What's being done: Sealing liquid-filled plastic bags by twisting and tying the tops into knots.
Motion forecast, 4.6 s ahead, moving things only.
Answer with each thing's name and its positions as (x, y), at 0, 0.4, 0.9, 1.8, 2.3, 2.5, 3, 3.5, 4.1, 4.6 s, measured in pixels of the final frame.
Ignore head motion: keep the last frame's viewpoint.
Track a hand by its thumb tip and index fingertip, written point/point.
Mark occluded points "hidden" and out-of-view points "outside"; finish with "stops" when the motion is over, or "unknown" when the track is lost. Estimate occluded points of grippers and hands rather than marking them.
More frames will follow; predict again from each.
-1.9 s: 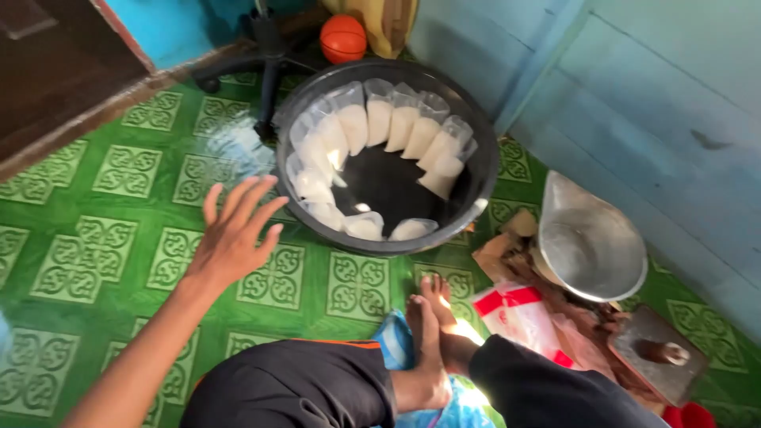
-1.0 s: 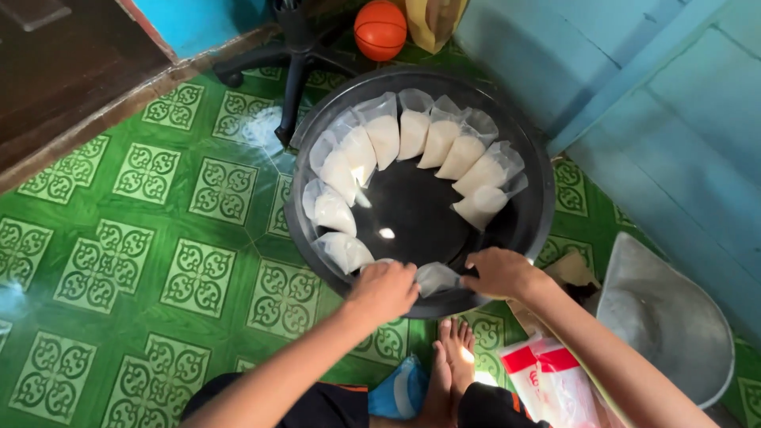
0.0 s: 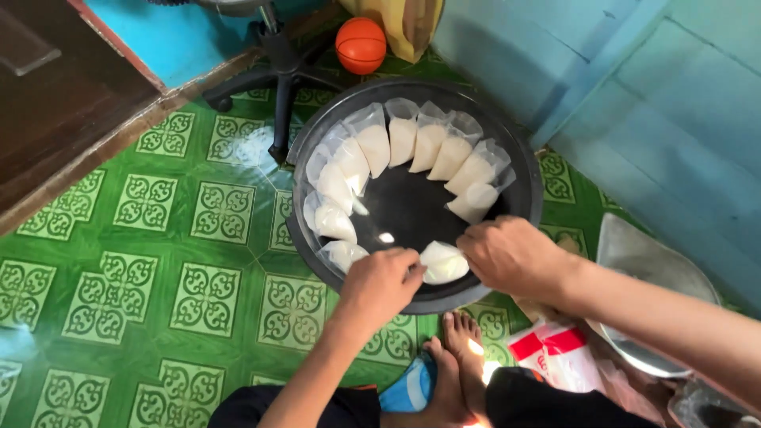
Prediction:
clear plastic bag with white filling: (442, 263) (428, 301) (417, 315) (402, 317) (316, 349) (337, 346) (414, 349) (442, 333) (425, 390) (415, 376)
left hand: (418, 269)/(413, 273) (394, 297)/(387, 307) (394, 303)/(371, 308) unknown
right hand: (463, 253)/(480, 258) (454, 275)/(477, 279) (451, 282)/(464, 285) (429, 291)/(433, 286) (384, 327)/(366, 317) (406, 332)/(383, 323) (454, 316)/(442, 321) (476, 310)/(464, 308) (479, 377)/(462, 372) (503, 380)/(492, 311)

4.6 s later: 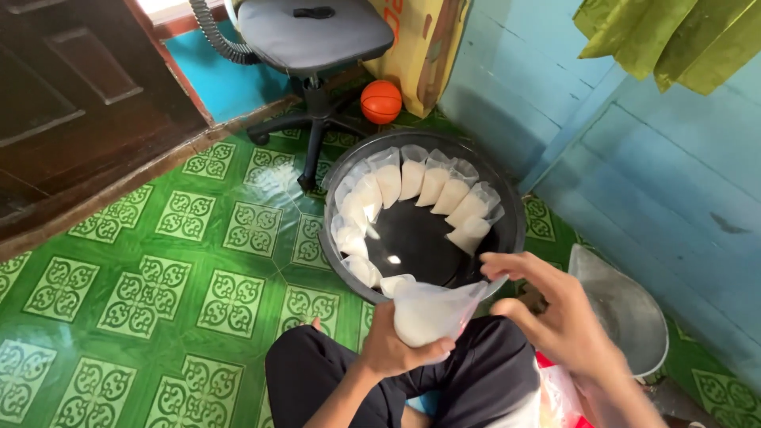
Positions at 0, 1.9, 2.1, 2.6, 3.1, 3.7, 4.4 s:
clear plastic bag with white filling: (430, 316) (470, 386) (463, 403) (415, 409) (414, 391) (417, 402) (423, 395)
left hand: (446, 346)/(441, 308) (481, 410)/(474, 368) outside/(470, 387) outside/(353, 373) (319, 390)/(271, 368) outside/(429, 374) (455, 421)/(443, 372)

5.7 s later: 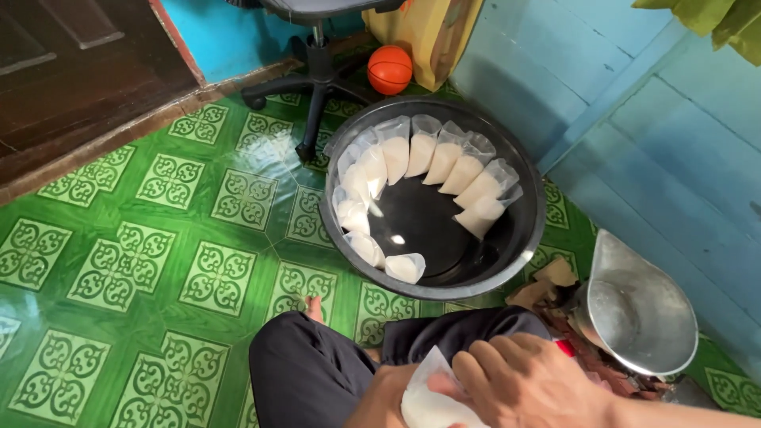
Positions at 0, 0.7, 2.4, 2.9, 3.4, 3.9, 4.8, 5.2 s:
clear plastic bag with white filling: (430, 398) (437, 405) (437, 327) (439, 340) (440, 342) (433, 345) (428, 355) (421, 377)
left hand: (459, 426)/(457, 402) (453, 420)/(467, 395) (436, 377)/(421, 306) (452, 394)/(448, 339) (459, 371)/(436, 344) (452, 374)/(446, 337) (442, 372)/(441, 354) (443, 394)/(443, 382)
right hand: (439, 380)/(480, 379) (480, 400)/(523, 388) (411, 384)/(429, 308) unknown

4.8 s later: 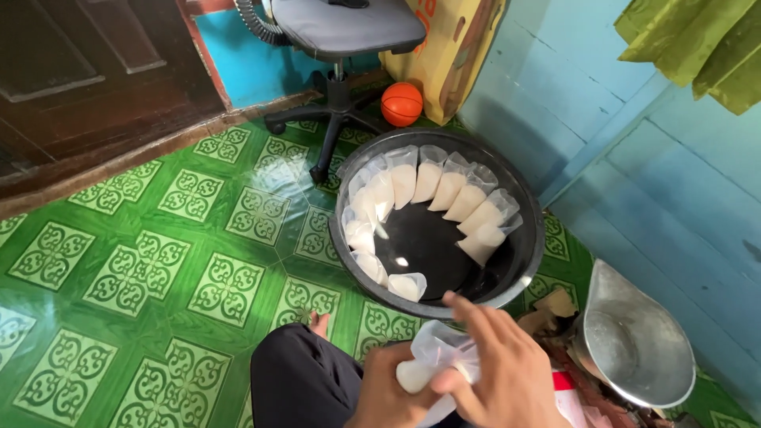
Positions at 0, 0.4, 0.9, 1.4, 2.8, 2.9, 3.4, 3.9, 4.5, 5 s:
clear plastic bag with white filling: (433, 366) (425, 387) (458, 399) (445, 361) (445, 337) (445, 339) (444, 336) (453, 321) (451, 328) (459, 320)
left hand: (446, 384)/(445, 368) (447, 404)/(447, 393) (446, 414)/(452, 408) (461, 376)/(449, 349) (460, 344)/(448, 324) (459, 348)/(449, 327) (459, 357)/(458, 307) (440, 304)/(440, 286) (425, 313)/(421, 310) (437, 317)/(419, 285)
right hand: (431, 373)/(453, 301) (432, 367)/(457, 361) (479, 397)/(510, 395) (527, 378)/(527, 328) (453, 409)/(459, 413) (483, 354)/(490, 310) (472, 320)/(469, 317) (477, 301)/(476, 296) (471, 311)/(467, 299) (473, 306)/(471, 293)

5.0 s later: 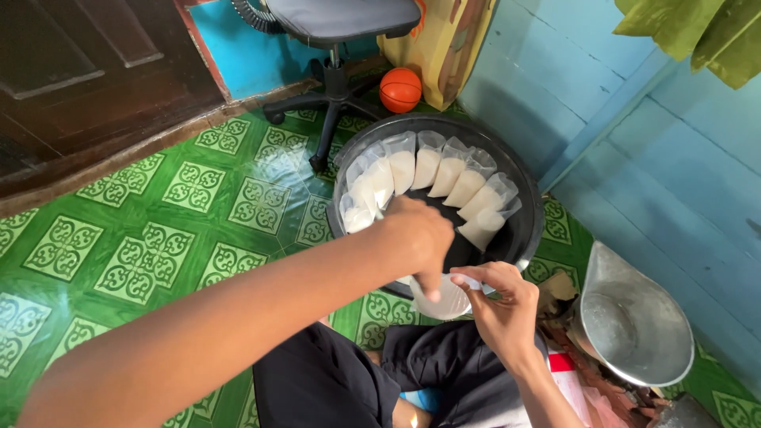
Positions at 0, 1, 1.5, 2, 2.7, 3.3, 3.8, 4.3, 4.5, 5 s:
clear plastic bag with white filling: (445, 300) (432, 296) (440, 291) (437, 293) (434, 292) (383, 315) (283, 351) stops
left hand: (424, 297)/(408, 267) (400, 274)/(415, 279) (408, 275)/(418, 272) (416, 277)/(418, 273) (415, 283)/(417, 278) (362, 302)/(365, 295) (274, 337)/(265, 336) (268, 332)/(265, 343) (273, 336)/(258, 348) (269, 336)/(258, 342)
right hand: (457, 285)/(455, 273) (456, 276)/(445, 268) (455, 274)/(445, 266) (457, 280)/(455, 273) (451, 283)/(450, 268) (399, 283)/(406, 297) (290, 317)/(299, 324) (280, 319)/(294, 329) (288, 321)/(299, 316) (278, 328)/(296, 312)

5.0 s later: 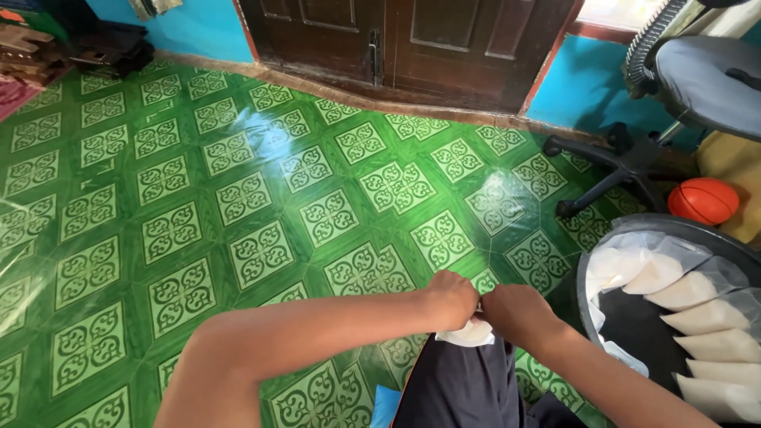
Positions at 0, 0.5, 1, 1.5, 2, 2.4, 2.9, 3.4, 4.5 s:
clear plastic bag with white filling: (468, 333) (471, 337) (461, 333) (473, 331) (471, 335) (471, 334) (473, 332) (472, 337) (491, 341)
left hand: (470, 314)/(457, 310) (472, 317)/(458, 313) (474, 311)/(457, 293) (457, 306)/(452, 307) (469, 304)/(465, 301) (471, 299)/(465, 300) (481, 299)/(472, 306) (480, 315)/(466, 313) (489, 315)/(476, 327)
right hand: (480, 315)/(501, 316) (485, 321)/(504, 320) (490, 321)/(500, 321) (502, 315)/(511, 314) (495, 337)/(504, 310) (503, 327)/(510, 323) (499, 313)/(510, 322) (499, 315)/(507, 326) (515, 326)/(527, 337)

